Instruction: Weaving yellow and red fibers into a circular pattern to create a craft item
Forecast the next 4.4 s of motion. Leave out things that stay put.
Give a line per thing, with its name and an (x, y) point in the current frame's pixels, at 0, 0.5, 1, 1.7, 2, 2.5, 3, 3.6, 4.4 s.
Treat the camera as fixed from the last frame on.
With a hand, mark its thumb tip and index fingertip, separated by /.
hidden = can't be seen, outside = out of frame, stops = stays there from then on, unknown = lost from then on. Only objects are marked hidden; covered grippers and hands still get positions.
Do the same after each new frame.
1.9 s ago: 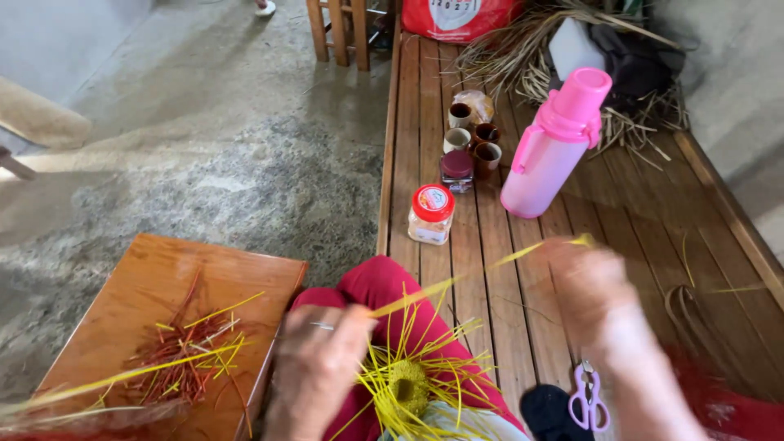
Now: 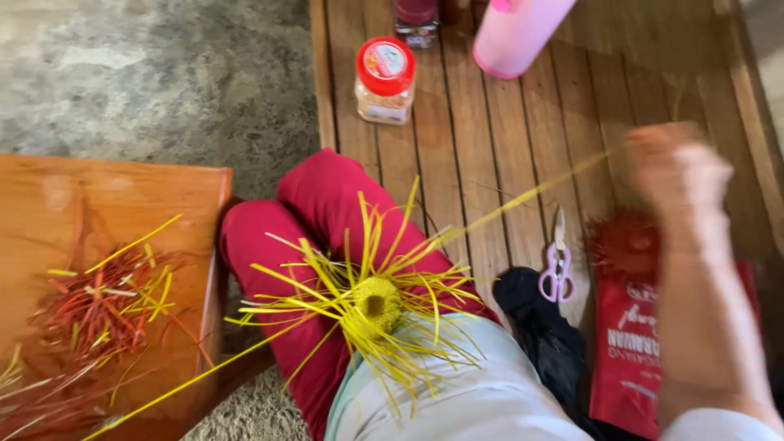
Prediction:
long yellow fiber strand: (423, 250) (337, 344) (468, 258) (466, 253) (467, 246) (473, 245) (475, 247) (476, 245) (500, 235)
left hand: (275, 390)/(270, 408) (304, 373)/(312, 358) (287, 372)/(291, 361) (297, 364)/(298, 354) (338, 327)/(339, 319) (347, 319)/(349, 320) (349, 322)/(351, 307) (340, 338)/(338, 332) (345, 322)/(340, 314)
right hand: (639, 149)/(634, 139) (353, 339)/(353, 329) (365, 319)/(365, 317) (362, 315)/(364, 313) (361, 313)/(362, 312) (374, 301)/(379, 303) (380, 309)/(383, 309) (374, 317)/(374, 312) (362, 309)/(367, 308)

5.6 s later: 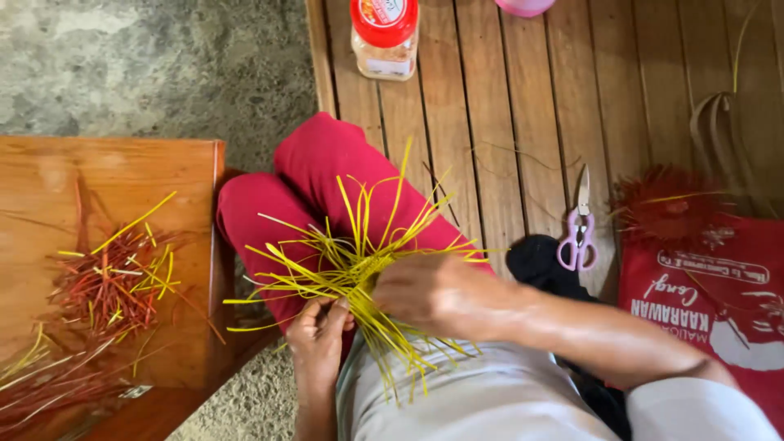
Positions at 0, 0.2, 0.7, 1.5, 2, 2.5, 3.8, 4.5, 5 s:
left hand: (343, 302)/(344, 302) (343, 301)/(347, 301) (344, 302)/(347, 296) (343, 299)/(343, 290) (339, 298)/(339, 293) (344, 292)/(343, 287) (349, 287)/(345, 278) (351, 289)/(345, 284) (354, 279)/(350, 289)
right hand: (392, 301)/(395, 302) (368, 298)/(359, 292) (350, 302)/(340, 295) (344, 301)/(347, 293) (344, 291)/(338, 285) (355, 288)/(349, 285) (362, 267)/(360, 264) (362, 281)/(369, 281) (414, 329)/(416, 328)

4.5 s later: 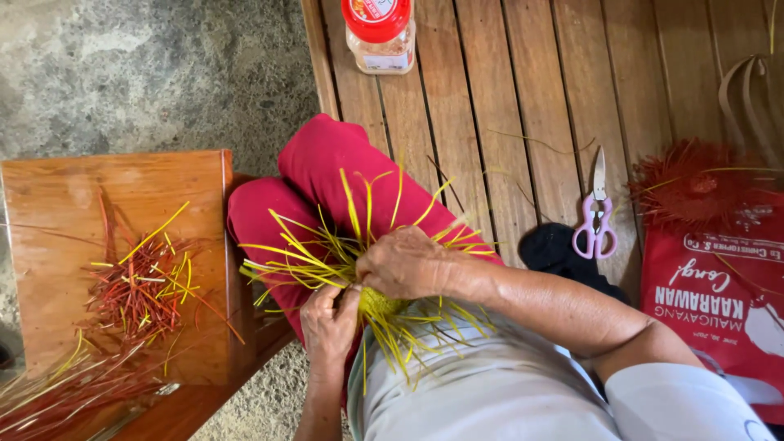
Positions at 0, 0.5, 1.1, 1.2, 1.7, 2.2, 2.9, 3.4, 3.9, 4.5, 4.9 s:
yellow woven fiber craft piece: (382, 285) (386, 276) (389, 275) (389, 275) (391, 274) (378, 278) (366, 272) (365, 271) (367, 273) stops
long yellow fiber strand: hidden (488, 220) (560, 285) (560, 281) (579, 312) (526, 260) (507, 230) (521, 250) (519, 243) (524, 253) (522, 246)
left hand: (356, 288)/(350, 283) (357, 278)/(354, 287) (360, 280)/(357, 288) (361, 279)/(357, 285) (360, 279)/(356, 293) (328, 314)/(323, 296) (297, 314)/(289, 310) (344, 291)/(338, 282) (348, 293)/(346, 280) (348, 292)/(353, 284) (348, 300)/(351, 294)
right hand: (364, 279)/(373, 279) (417, 326)/(419, 324) (460, 336)/(463, 344) (462, 336)/(460, 341) (468, 355)/(473, 356) (440, 313)/(401, 305) (353, 284)/(360, 281) (357, 277)/(367, 276) (359, 281)/(352, 272) (342, 296)/(345, 288) (348, 299)/(348, 294)

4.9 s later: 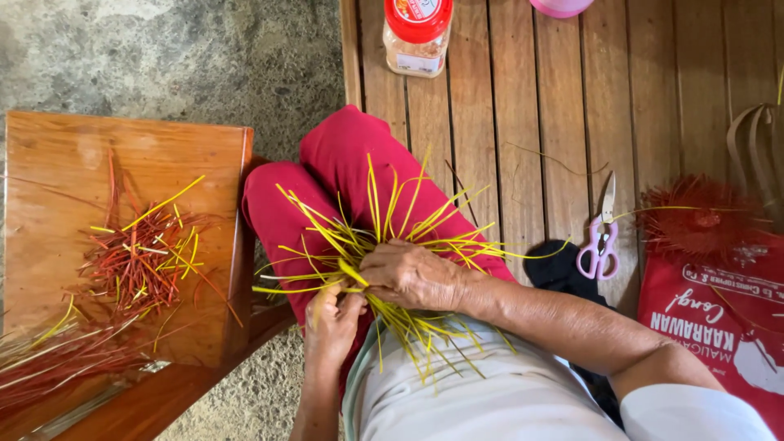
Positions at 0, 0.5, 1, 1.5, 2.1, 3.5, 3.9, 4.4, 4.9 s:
yellow woven fiber craft piece: (385, 269) (385, 269) (394, 271) (399, 275) (401, 275) (401, 268) (396, 278) stops
long yellow fiber strand: (540, 256) (535, 245) (543, 262) (551, 277) (573, 308) (542, 231) (531, 228) (541, 235) (543, 238)
left hand: (358, 292)/(360, 286) (362, 290)/(360, 282) (360, 284)/(364, 283) (364, 286)/(367, 294) (370, 283)/(368, 284) (378, 277)/(375, 266) (378, 278)/(373, 271) stops
right hand: (364, 289)/(363, 285) (360, 282)/(361, 281) (389, 311)/(393, 310) (426, 327)/(435, 330) (469, 340)/(474, 341) (402, 291)/(392, 287) (381, 270)/(370, 268) (383, 257)/(379, 262) (400, 267)/(401, 272)

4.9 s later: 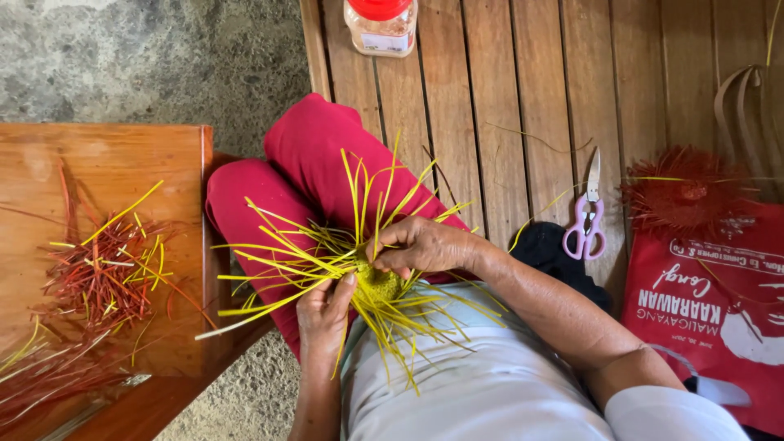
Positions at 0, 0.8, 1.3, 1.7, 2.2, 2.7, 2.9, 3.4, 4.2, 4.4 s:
long yellow fiber strand: (524, 225) (519, 225) (523, 228) (527, 228) (526, 229) (523, 230) (521, 230) (504, 180) (512, 163) (515, 161)
left hand: (350, 276)/(353, 267) (352, 277)/(352, 271) (352, 277)/(352, 267) (355, 274)/(355, 267) (356, 277)/(348, 272) (355, 274)/(347, 270) (349, 277)/(342, 270) (349, 281)/(346, 274) (331, 290)/(331, 275) (329, 288)/(330, 274)
right hand: (377, 266)/(378, 271) (369, 268)/(350, 264) (358, 266)/(351, 264) (353, 262)/(351, 258) (361, 269)/(343, 264) (362, 274)/(359, 269) (356, 279)/(349, 278) (366, 367)/(337, 366) (390, 268)/(384, 268) (389, 270)/(384, 271)

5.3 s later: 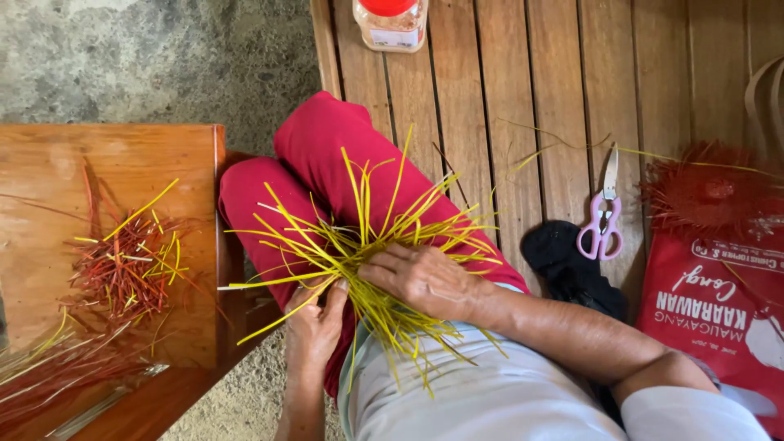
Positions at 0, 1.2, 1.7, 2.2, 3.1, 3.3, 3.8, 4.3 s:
yellow woven fiber craft piece: (377, 268) (370, 274) (371, 277) (371, 277) (373, 280) (372, 278) (369, 281) (369, 289)
long yellow fiber strand: (526, 162) (521, 177) (519, 185) (516, 179) (529, 167) (520, 172) stops
left hand: (340, 283)/(340, 271) (336, 298)/(335, 290) (340, 300)/(334, 291) (337, 297)/(333, 284) (348, 302)/(346, 292) (349, 300)/(345, 291) (346, 298)/(344, 291) (343, 296)/(344, 287)
right hand: (382, 284)/(359, 270) (341, 295)/(334, 287) (342, 297)/(333, 287) (365, 315)/(352, 311) (385, 302)/(370, 279) (381, 304)/(351, 289) (355, 301)/(345, 298) (346, 286)/(340, 285)

